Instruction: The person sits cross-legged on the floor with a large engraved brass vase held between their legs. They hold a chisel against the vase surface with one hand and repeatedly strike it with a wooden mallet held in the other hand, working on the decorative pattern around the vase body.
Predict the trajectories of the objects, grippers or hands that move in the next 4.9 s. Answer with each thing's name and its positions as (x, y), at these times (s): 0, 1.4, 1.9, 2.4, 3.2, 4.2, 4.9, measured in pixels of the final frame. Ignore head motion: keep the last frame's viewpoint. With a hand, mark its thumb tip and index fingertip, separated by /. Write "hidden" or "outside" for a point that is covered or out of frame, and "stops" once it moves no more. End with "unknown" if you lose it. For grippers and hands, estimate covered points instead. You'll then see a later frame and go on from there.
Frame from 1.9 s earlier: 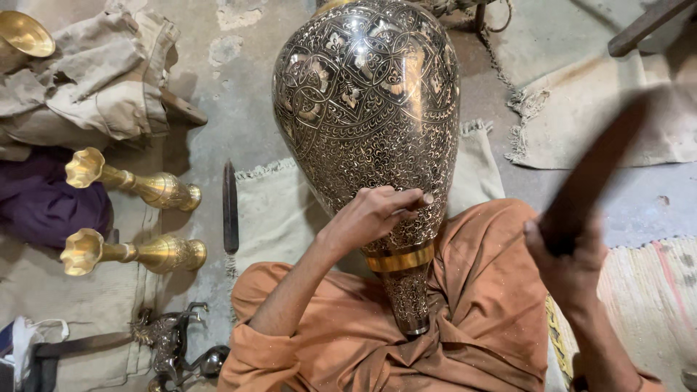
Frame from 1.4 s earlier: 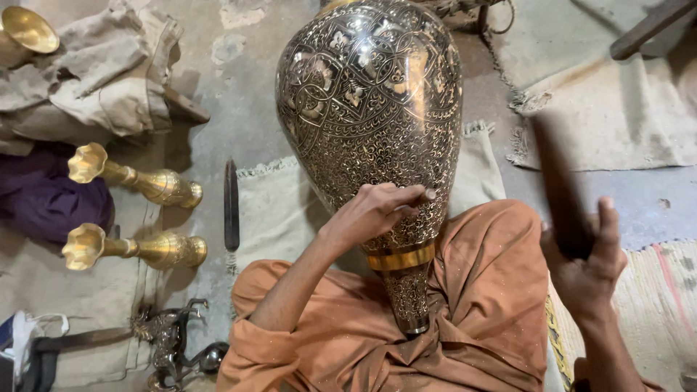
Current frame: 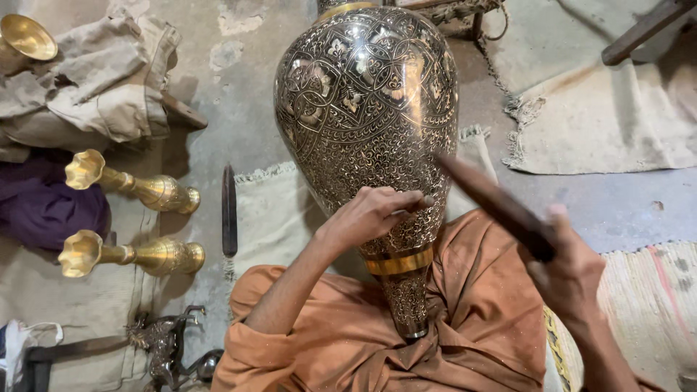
wooden mallet stick: (497, 207) (479, 205) (516, 207) (542, 199) (486, 213) (499, 212) (504, 200)
right hand: (521, 236)/(542, 212) (525, 240)/(537, 212) (520, 243)/(550, 220) (531, 234)/(575, 212) (518, 248)/(535, 219) (534, 255)/(551, 216) (543, 239)/(561, 202)

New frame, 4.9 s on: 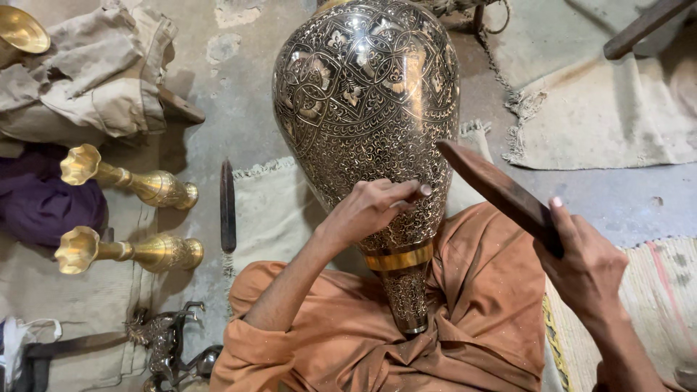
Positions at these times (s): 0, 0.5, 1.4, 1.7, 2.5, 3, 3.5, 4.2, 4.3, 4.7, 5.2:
wooden mallet stick: (504, 196) (569, 180) (494, 197) (513, 188) (496, 204) (519, 187) (478, 187) (448, 147) (426, 152) (419, 173) (517, 82)
small metal chisel: (416, 195) (419, 192) (421, 192) (421, 190) (420, 193) (420, 199) (380, 196) stops
left hand: (410, 206)/(421, 186) (412, 202)/(422, 187) (410, 203)/(427, 180) (409, 199)/(428, 179) (409, 198)/(427, 186) (415, 206)/(428, 192) (399, 200)/(393, 188) (394, 193)/(387, 190) stops
right hand: (543, 235)/(561, 198) (538, 219)/(579, 201) (528, 228)/(559, 201) (539, 225)/(568, 202) (509, 231)/(541, 189) (518, 232)/(539, 193) (532, 223)/(524, 185) (508, 178)/(505, 130) (509, 178)/(497, 137) (510, 176)/(481, 147) (510, 169)/(544, 112)

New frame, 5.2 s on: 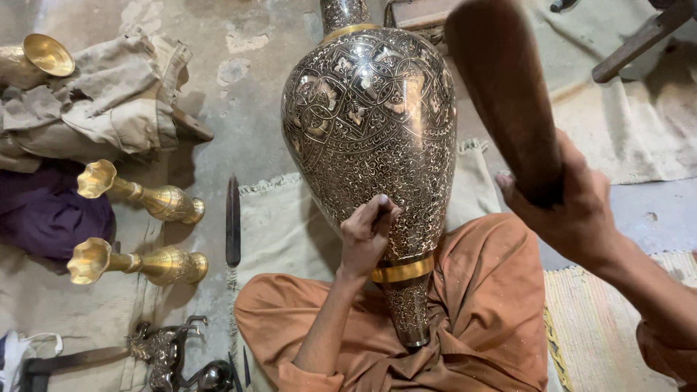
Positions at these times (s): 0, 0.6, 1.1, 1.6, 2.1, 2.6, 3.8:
wooden mallet stick: (510, 103) (426, 193) (437, 167) (450, 166) (454, 188) (450, 201) (466, 165)
small metal chisel: (380, 210) (381, 217) (385, 209) (389, 208) (394, 206) (393, 212) (385, 210)
right hand: (507, 184)/(536, 131) (487, 205)/(475, 164) (493, 203)/(476, 156) (503, 204)/(488, 164) (506, 210)/(499, 169) (516, 219)/(508, 177) (503, 206)/(504, 161)

